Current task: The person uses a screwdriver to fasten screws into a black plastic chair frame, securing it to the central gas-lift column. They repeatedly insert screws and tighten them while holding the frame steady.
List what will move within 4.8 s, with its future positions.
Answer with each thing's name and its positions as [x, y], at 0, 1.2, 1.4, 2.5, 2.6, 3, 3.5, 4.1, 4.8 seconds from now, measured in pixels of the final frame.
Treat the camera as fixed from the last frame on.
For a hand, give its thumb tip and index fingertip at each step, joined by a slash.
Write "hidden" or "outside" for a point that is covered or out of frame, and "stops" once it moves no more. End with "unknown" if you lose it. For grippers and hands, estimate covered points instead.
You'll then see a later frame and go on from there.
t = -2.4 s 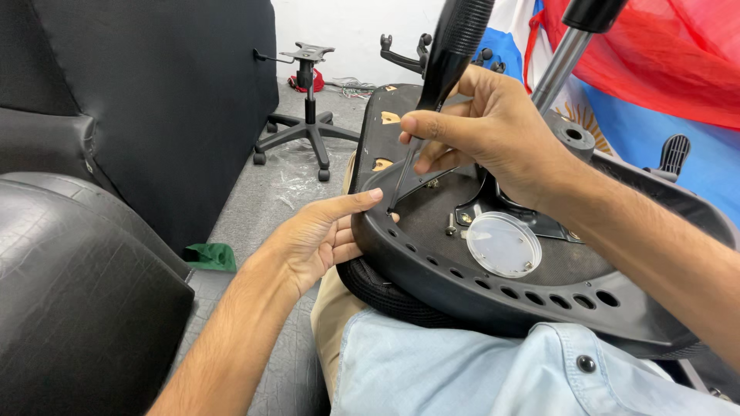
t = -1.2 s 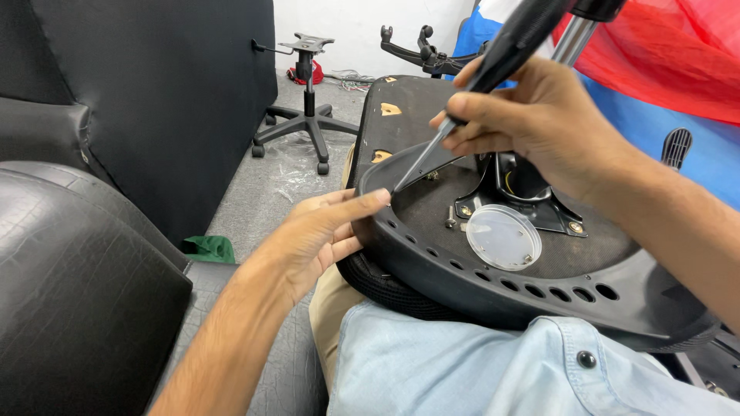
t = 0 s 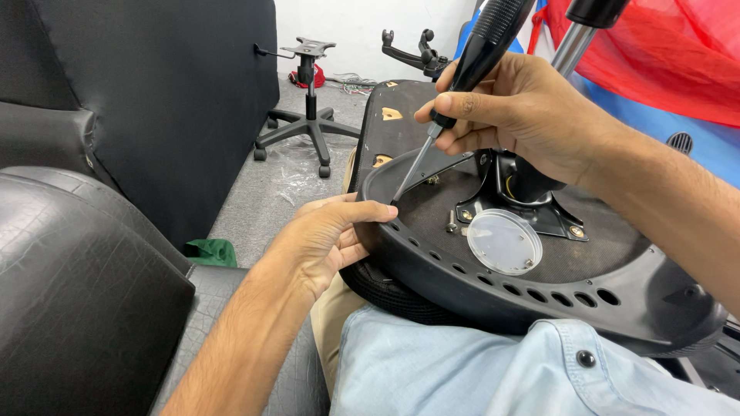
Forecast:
right hand: [444, 101]/[441, 98] [449, 97]/[439, 87] [456, 96]/[440, 84] [452, 102]/[441, 90] [452, 105]/[442, 95] [452, 98]/[447, 86] [458, 108]/[453, 112] [470, 105]/[444, 81] [475, 108]/[450, 103]

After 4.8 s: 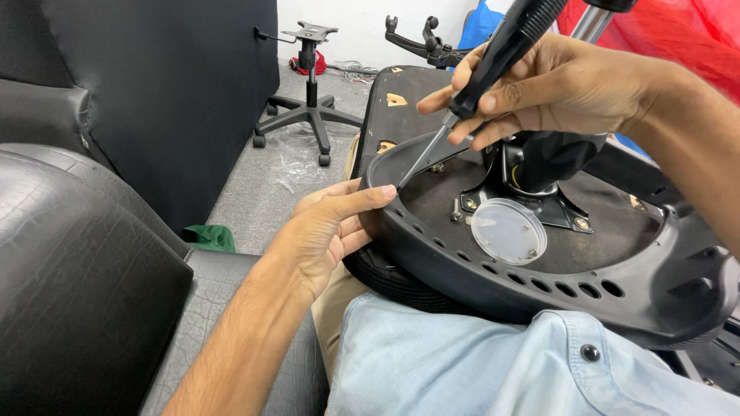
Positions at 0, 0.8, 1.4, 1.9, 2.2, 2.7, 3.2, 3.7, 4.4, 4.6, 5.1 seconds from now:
black-handled screwdriver: [479, 83] [470, 81] [479, 82] [476, 79] [470, 76] [468, 76] [503, 73] [586, 136] [586, 211] [597, 230] [594, 240]
left hand: [386, 194]/[383, 187] [386, 194]/[384, 186] [387, 194]/[388, 186] [390, 198]/[382, 191] [386, 200]/[377, 190] [387, 199]/[379, 189] [390, 194]/[386, 187] [420, 165]/[413, 169] [419, 160]/[406, 165] [418, 163]/[408, 166] [424, 162]/[420, 174]
right hand: [484, 98]/[459, 92] [460, 100]/[444, 85] [457, 98]/[453, 101] [476, 93]/[455, 82] [465, 96]/[449, 77] [447, 105]/[442, 98] [485, 76]/[485, 80] [553, 164]/[543, 149] [589, 229]/[580, 203] [600, 250]/[567, 217] [526, 241]/[530, 226]

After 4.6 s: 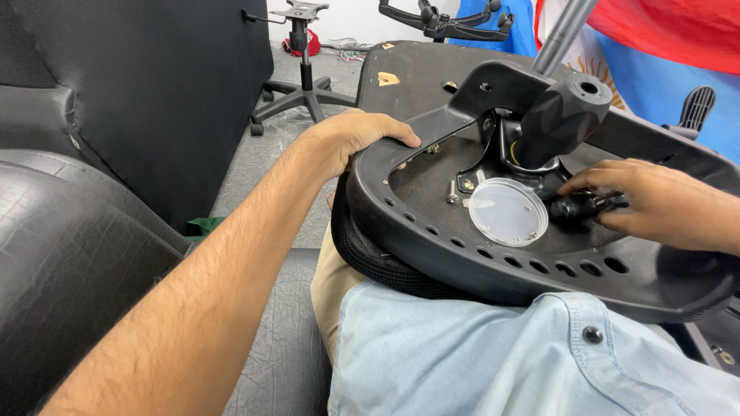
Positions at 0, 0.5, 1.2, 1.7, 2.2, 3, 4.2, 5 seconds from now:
black-handled screwdriver: [599, 203] [596, 215] [588, 244] [588, 244] [588, 244] [588, 244] [588, 244] [624, 208]
small black screw: hidden [526, 216] [437, 145] [420, 149] [422, 151] [423, 153] [421, 157] [421, 161]
left hand: [411, 144]/[400, 148] [417, 143]/[413, 155] [416, 149]/[415, 162] [415, 150]/[418, 159] [413, 151]/[415, 161] [416, 152]/[417, 160] stops
right hand: [604, 223]/[569, 191] [525, 220]/[530, 203] [447, 144]/[446, 138] [428, 148]/[424, 142] [433, 153]/[424, 146] [433, 149]/[428, 150] [546, 179]/[523, 168] [626, 223]/[609, 202]

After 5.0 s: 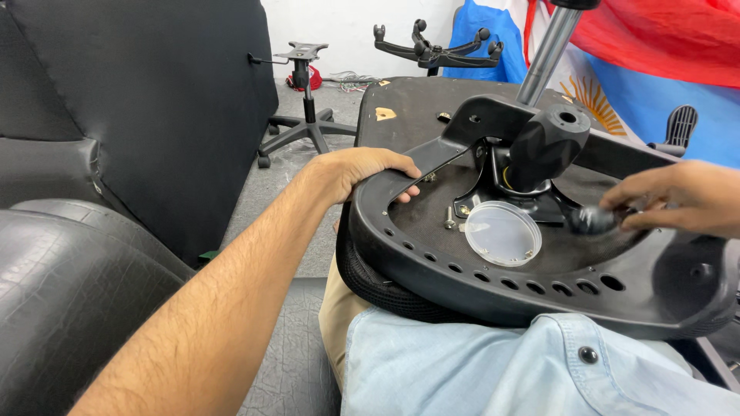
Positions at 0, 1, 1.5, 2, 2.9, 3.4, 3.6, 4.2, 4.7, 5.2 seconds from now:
black-handled screwdriver: [613, 216] [470, 74] [469, 78] [468, 77] [466, 80] [466, 79] [465, 79] [466, 78] [462, 75] [468, 80]
right hand: [625, 228]/[607, 208] [478, 88]/[472, 71] [478, 89]/[472, 77] [477, 87]/[472, 73] [473, 87]/[465, 72] [471, 99]/[459, 71] [466, 98]/[459, 85] [464, 100]/[460, 87] [476, 96]/[457, 81] [458, 95]/[464, 82]

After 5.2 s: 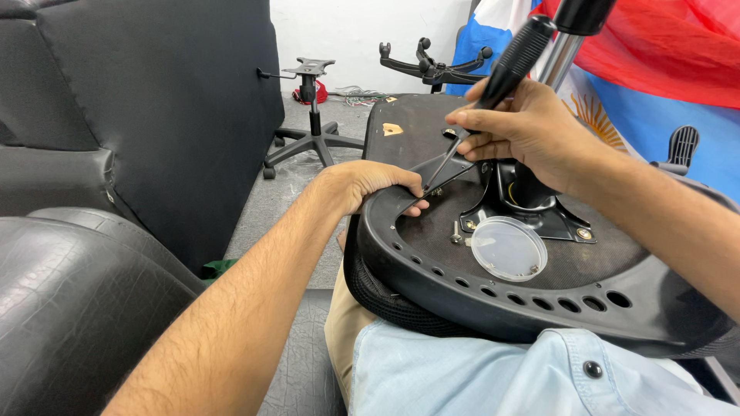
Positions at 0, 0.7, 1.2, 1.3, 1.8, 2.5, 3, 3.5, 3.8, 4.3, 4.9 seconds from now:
right hand: [467, 112]/[473, 99] [461, 124]/[466, 121] [488, 122]/[472, 110] [484, 124]/[472, 112] [471, 127]/[465, 111] [460, 128]/[470, 124] [482, 123]/[469, 111] [472, 122]/[464, 108] [482, 127]/[467, 117] [462, 133]/[471, 132] [485, 123]/[475, 113]

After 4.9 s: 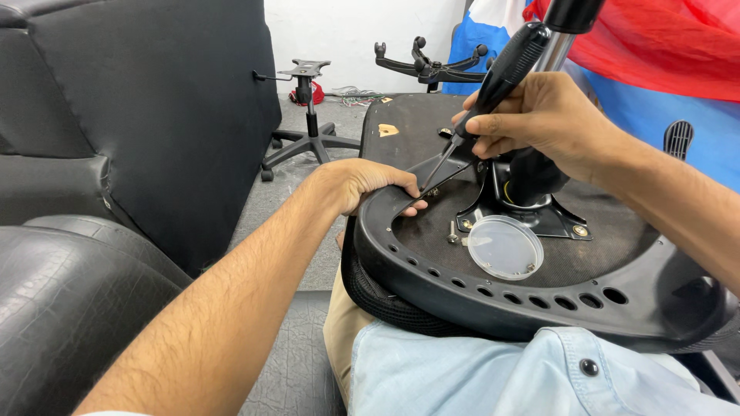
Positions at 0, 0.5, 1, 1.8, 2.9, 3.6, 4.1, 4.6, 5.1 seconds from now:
black-handled screwdriver: [480, 107] [486, 112] [477, 107] [476, 107] [669, 71] [592, 236] [580, 242] stops
left hand: [415, 197]/[415, 198] [417, 195]/[415, 196] [415, 196]/[414, 196] [417, 194]/[413, 195] [411, 179]/[391, 178] [508, 255]/[506, 232] [511, 226]/[509, 222] [528, 235]/[525, 226] [536, 230]/[524, 219]
right hand: [477, 121]/[467, 111] [468, 124]/[465, 111] [470, 126]/[463, 114] [478, 121]/[461, 104] [654, 73]/[648, 52] [594, 255]/[559, 235] [575, 271]/[549, 239] stops

